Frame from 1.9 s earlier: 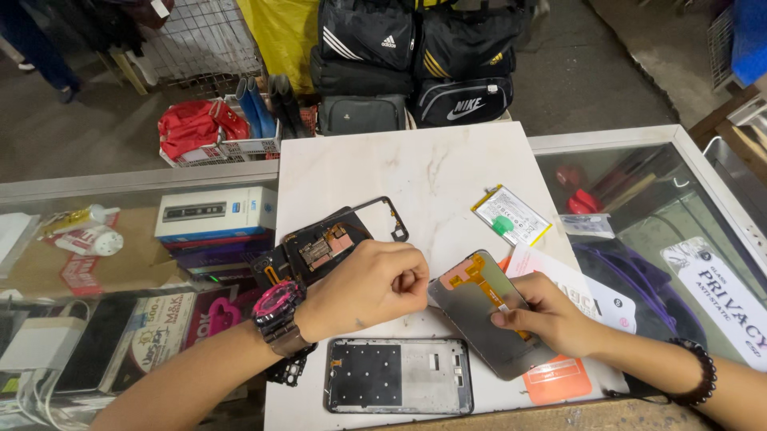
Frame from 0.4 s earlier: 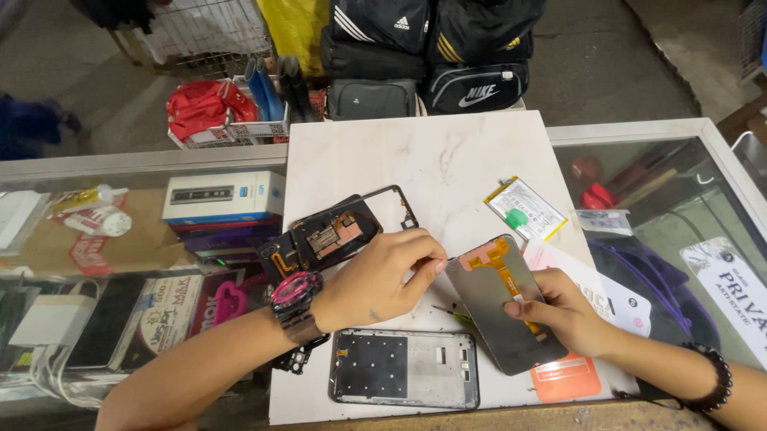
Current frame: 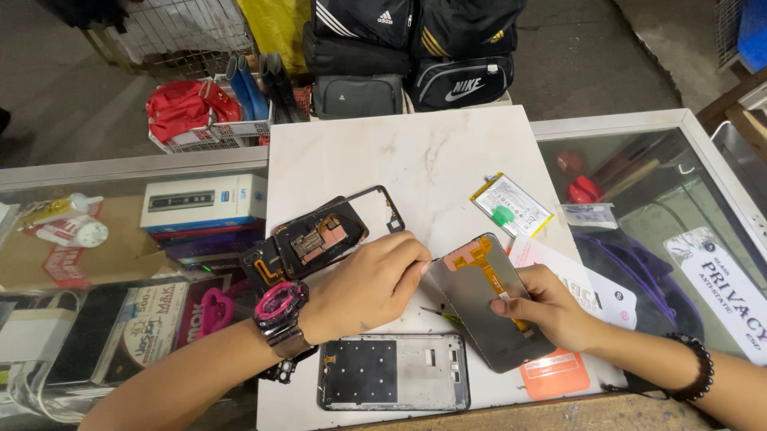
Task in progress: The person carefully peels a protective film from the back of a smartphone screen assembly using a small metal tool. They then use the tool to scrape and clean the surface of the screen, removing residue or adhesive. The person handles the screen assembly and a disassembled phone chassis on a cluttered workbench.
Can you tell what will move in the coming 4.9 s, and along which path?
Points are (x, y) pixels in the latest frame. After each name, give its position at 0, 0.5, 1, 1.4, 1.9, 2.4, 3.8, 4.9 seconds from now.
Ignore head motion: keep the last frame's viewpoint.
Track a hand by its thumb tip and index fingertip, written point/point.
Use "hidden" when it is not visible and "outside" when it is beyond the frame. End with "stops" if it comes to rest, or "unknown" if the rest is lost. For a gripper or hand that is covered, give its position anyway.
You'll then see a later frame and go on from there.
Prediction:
left hand: (423, 269)/(424, 266) (424, 272)/(419, 267) (423, 275)/(416, 270) (423, 269)/(421, 261) (434, 271)/(432, 259) (435, 266)/(428, 259) (418, 258)/(413, 250) (424, 263)/(419, 262)

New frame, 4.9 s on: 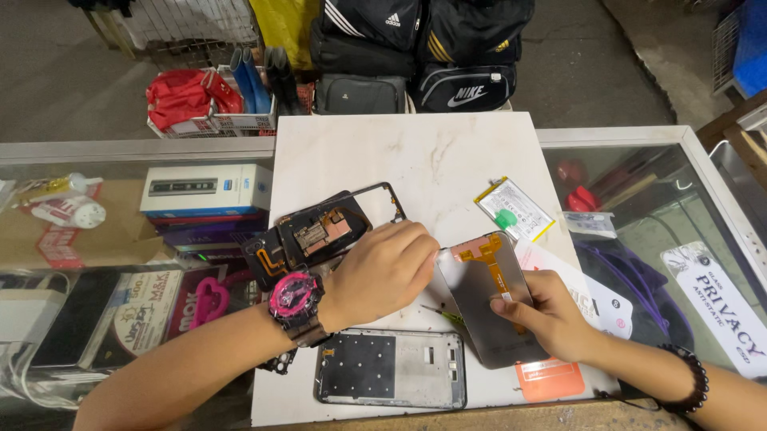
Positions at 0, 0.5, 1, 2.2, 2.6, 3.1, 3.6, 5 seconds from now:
right hand: (498, 303)/(528, 316) (496, 307)/(511, 319) (497, 310)/(525, 323) (507, 305)/(513, 313) (502, 307)/(516, 321) (502, 308)/(525, 323) (501, 308)/(515, 321) (502, 309)/(515, 322)

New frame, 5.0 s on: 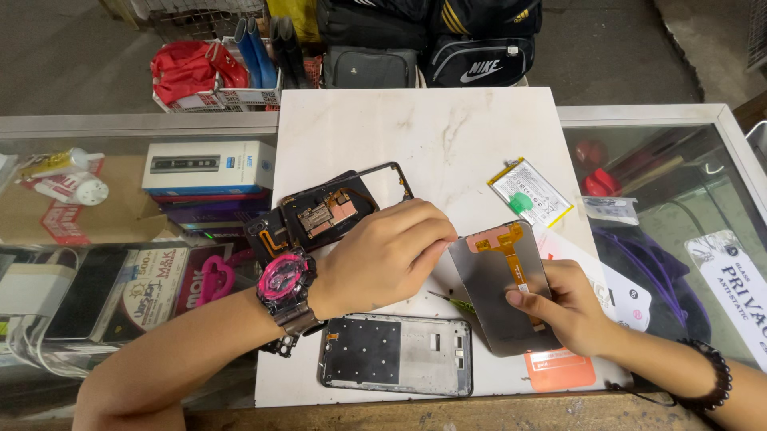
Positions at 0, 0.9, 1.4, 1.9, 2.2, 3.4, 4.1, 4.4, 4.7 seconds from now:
phone screen assembly with orange flex cable: (505, 289) (504, 291) (500, 292) (496, 292) (498, 292) (493, 307) (490, 292) (492, 293) (483, 296)
left hand: (442, 248)/(448, 241) (449, 247)/(442, 241) (442, 245)/(437, 237) (440, 249)/(438, 239) (422, 243)/(436, 228) (464, 290)/(463, 267) (461, 283)/(455, 264) (463, 286)/(454, 268) (463, 292)/(449, 272)
right hand: (514, 296)/(527, 309) (512, 298)/(536, 312) (506, 296)/(532, 310) (502, 298)/(524, 310) (503, 296)/(528, 309) (534, 274)/(519, 262) (507, 262)/(498, 248) (508, 262)/(500, 249) (505, 264)/(505, 251)

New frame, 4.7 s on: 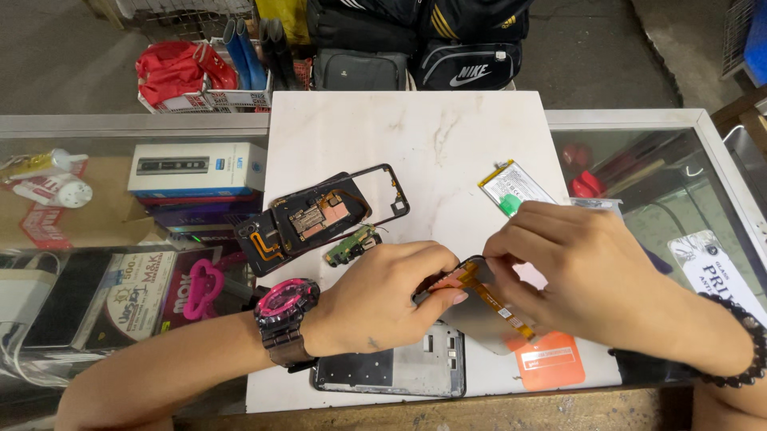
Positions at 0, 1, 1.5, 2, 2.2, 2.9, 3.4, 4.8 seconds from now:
phone screen assembly with orange flex cable: (482, 304) (483, 313) (485, 312) (482, 301) (478, 292) (475, 286) (476, 288) (478, 277)
left hand: (462, 300)/(447, 280) (464, 310)/(450, 289) (461, 305)/(456, 276) (459, 297)/(448, 275) (456, 293)/(442, 269) (455, 287)/(448, 260) (457, 284)/(445, 265) (461, 278)/(451, 259)
right hand: (504, 272)/(503, 260) (507, 279)/(497, 254) (507, 271)/(502, 254) (494, 263)/(493, 249) (496, 246)/(494, 244) (503, 240)/(508, 240) (524, 263)/(515, 237) (502, 222)/(506, 224)

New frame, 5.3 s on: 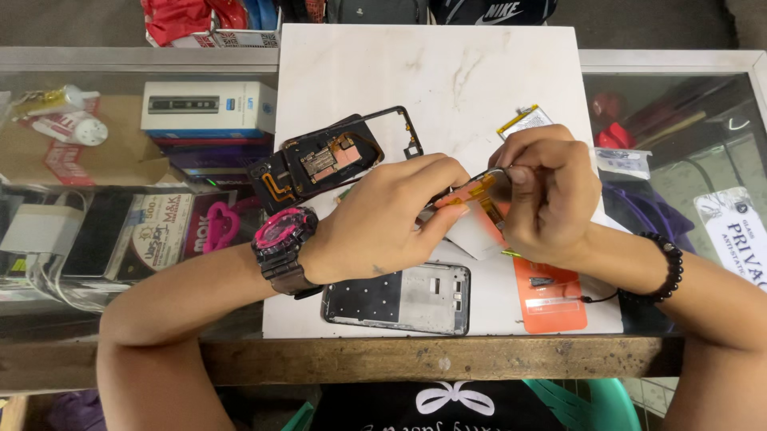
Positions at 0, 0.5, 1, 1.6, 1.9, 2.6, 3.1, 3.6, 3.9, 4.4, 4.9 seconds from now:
phone screen assembly with orange flex cable: (476, 215) (476, 205) (479, 207) (472, 201) (472, 198) (468, 198) (463, 197) (468, 196) (463, 197) (467, 193) (461, 191)
left hand: (464, 215)/(456, 195) (453, 203)/(443, 185) (454, 206)/(450, 187) (449, 204)/(443, 188) (449, 202)/(445, 183) (445, 204)/(443, 185) (444, 207)/(440, 188) (446, 212)/(443, 189) (444, 208)/(439, 189) (438, 201)/(430, 184) (437, 201)/(430, 185)
right hand: (517, 157)/(526, 158) (543, 139)/(553, 140) (559, 130)/(573, 130) (596, 125)/(607, 122) (640, 128)/(637, 141) (499, 190)/(497, 169) (494, 179)/(490, 171) (498, 171)/(493, 168) (495, 178)/(488, 166) (525, 162)/(522, 151) (476, 171)/(485, 161)

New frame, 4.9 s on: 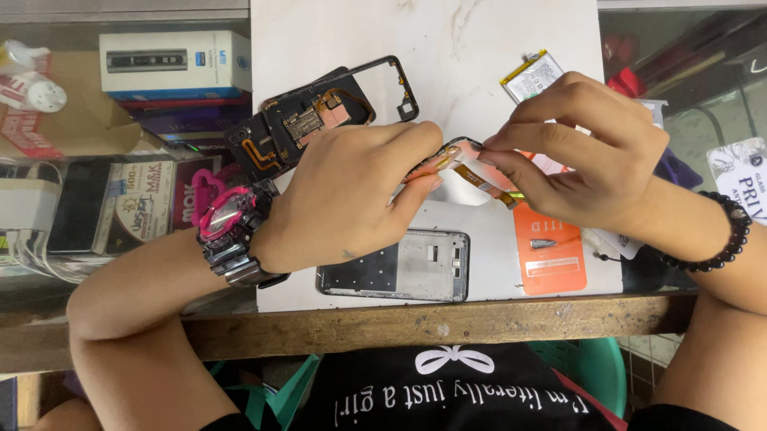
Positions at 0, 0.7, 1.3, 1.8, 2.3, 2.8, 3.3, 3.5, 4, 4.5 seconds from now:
phone screen assembly with orange flex cable: (463, 171) (465, 174) (469, 174) (474, 174) (475, 175) (475, 178) (470, 184) stops
left hand: (433, 184)/(424, 165) (438, 186)/(432, 169) (443, 190)/(433, 171) (445, 193)/(447, 171) (448, 193)/(446, 175) (441, 196)/(440, 174) (442, 199)/(445, 179) (444, 201)/(447, 178) (441, 199)/(439, 183) (437, 202)/(434, 183)
right hand: (483, 143)/(495, 133) (507, 149)/(503, 133) (486, 156)/(512, 142) (483, 153)/(506, 146) (510, 150)/(503, 139) (517, 150)/(534, 144) (478, 158)/(507, 148) (486, 157)/(503, 147) (520, 156)/(519, 145) (488, 164)/(505, 159)

